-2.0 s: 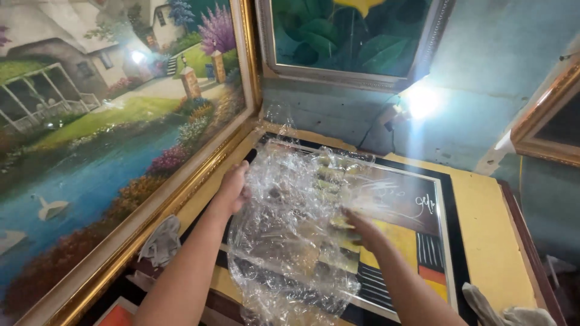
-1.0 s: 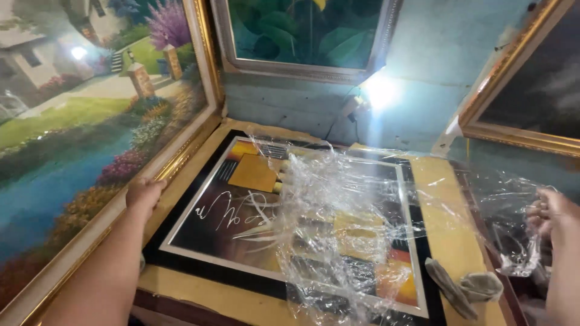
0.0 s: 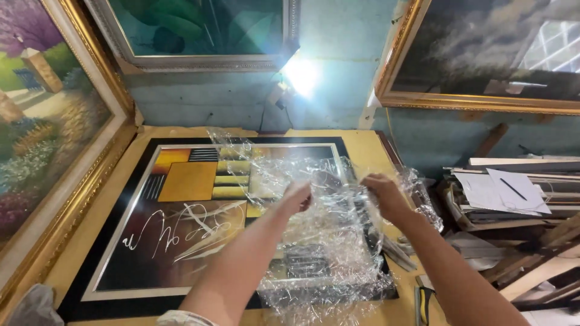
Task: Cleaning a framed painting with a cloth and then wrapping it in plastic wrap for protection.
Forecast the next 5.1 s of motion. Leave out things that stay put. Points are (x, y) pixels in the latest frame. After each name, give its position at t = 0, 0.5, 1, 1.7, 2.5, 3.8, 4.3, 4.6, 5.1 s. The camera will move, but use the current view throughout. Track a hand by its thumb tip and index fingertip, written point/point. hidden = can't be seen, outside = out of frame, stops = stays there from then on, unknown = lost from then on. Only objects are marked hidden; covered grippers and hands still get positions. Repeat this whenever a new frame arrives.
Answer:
clear plastic wrap sheet: (326, 226) (309, 173) (291, 174) (295, 172) (347, 146) (411, 152) (381, 235) (357, 229) (306, 232)
left hand: (305, 185)/(305, 192) (198, 114)/(202, 123) (205, 136)/(212, 137) (248, 115)/(251, 113) (294, 127)/(301, 128) (238, 96)/(235, 96) (334, 246)/(325, 236) (331, 197)/(329, 198) (119, 163)/(124, 165)
right hand: (370, 191)/(365, 193) (425, 152)/(410, 148) (397, 136)/(386, 139) (382, 132)/(344, 139) (444, 100)/(439, 106) (516, 123)/(517, 122) (443, 229)/(425, 233) (415, 208)/(414, 218) (485, 188)/(479, 201)

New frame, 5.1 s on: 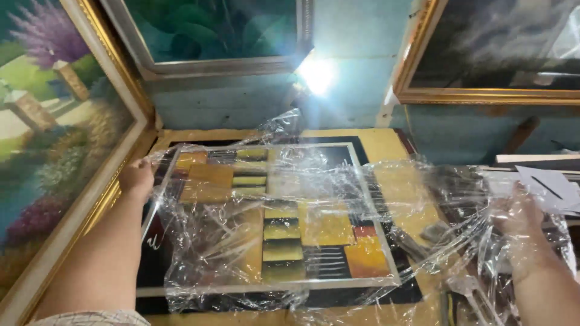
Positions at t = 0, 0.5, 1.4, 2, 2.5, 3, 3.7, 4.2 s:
clear plastic wrap sheet: (326, 226) (315, 239) (325, 219) (289, 181) (282, 195) (276, 201) (279, 200) (289, 193)
left hand: (146, 160)/(151, 162) (149, 207)/(130, 200) (258, 157)/(244, 150) (204, 121)/(204, 126) (191, 147)/(191, 158) (161, 154)/(152, 162) (237, 143)/(238, 140) (264, 138)/(270, 139)

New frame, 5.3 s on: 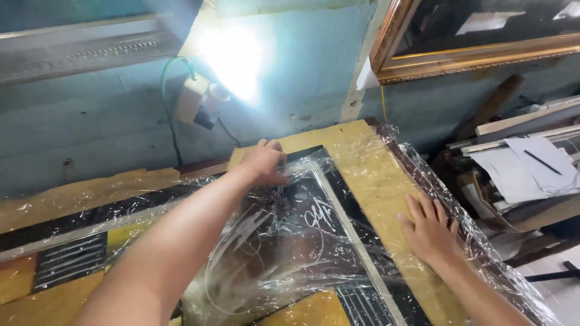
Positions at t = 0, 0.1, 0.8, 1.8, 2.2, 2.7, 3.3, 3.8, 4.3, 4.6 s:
clear plastic wrap sheet: (281, 263) (283, 261) (288, 253) outside outside outside outside outside outside outside
left hand: (288, 182)/(283, 168) (293, 178)/(292, 168) (309, 153)/(310, 130) outside unknown
right hand: (399, 216)/(405, 197) (400, 216)/(406, 198) (401, 218)/(410, 196) outside outside outside outside unknown

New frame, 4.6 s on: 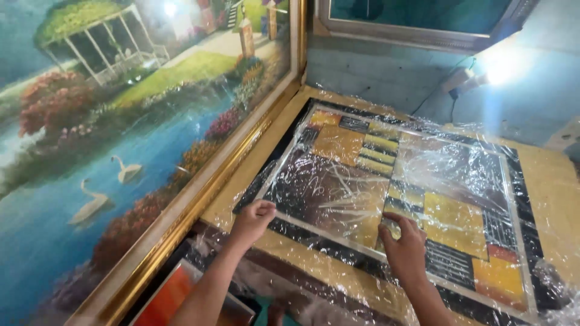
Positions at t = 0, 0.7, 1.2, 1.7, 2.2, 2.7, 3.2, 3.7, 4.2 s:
clear plastic wrap sheet: (390, 199) (375, 178) (378, 164) (380, 162) (374, 179) (393, 213) (407, 225) (410, 281) outside
left hand: (275, 210)/(276, 209) (299, 120)/(297, 123) (289, 109)/(304, 92) (316, 99)/(309, 90) (341, 138)/(336, 132) (282, 263)/(273, 266) (271, 251)/(265, 262) (249, 177)/(256, 173) (461, 320)/(480, 315)
right hand: (380, 225)/(382, 217) (332, 140)/(335, 136) (340, 157)/(343, 153) (345, 137)/(352, 137) (409, 198)/(416, 195) outside/(489, 316) outside outside unknown

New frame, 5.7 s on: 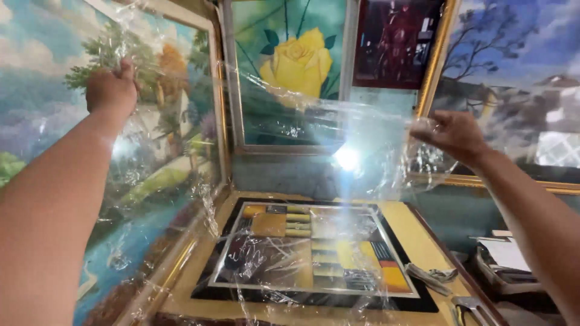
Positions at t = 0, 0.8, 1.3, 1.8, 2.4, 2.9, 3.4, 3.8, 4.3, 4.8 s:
clear plastic wrap sheet: (263, 186) (330, 164) (335, 219) (324, 214) (311, 213) (309, 226) (314, 222) (315, 221) (315, 224) (313, 231)
left hand: (127, 55)/(133, 95) (150, 52)/(164, 82) (180, 122)/(177, 132) (223, 142)/(208, 149) (225, 181)/(220, 183) (231, 207)/(223, 208) (285, 190)/(286, 192) (276, 186)/(276, 183) (284, 223)/(277, 220) (269, 277)/(253, 262)
right hand: (412, 134)/(439, 137) outside/(575, 72) unknown

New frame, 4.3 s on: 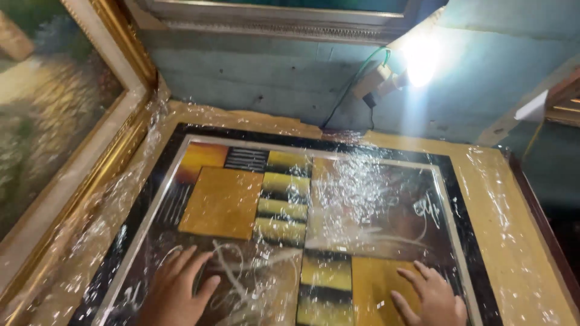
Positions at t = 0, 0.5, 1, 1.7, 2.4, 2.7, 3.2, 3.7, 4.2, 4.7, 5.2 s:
clear plastic wrap sheet: (304, 240) outside outside outside outside outside outside outside outside outside outside
black-framed abstract painting: (304, 251) (304, 251) (304, 251) (304, 251) (301, 243) (305, 245) (308, 239) (316, 279) stops
left hand: (220, 276)/(211, 251) outside outside outside outside outside outside outside outside outside outside
right hand: (391, 293)/(399, 270) outside outside outside outside outside outside outside outside outside outside

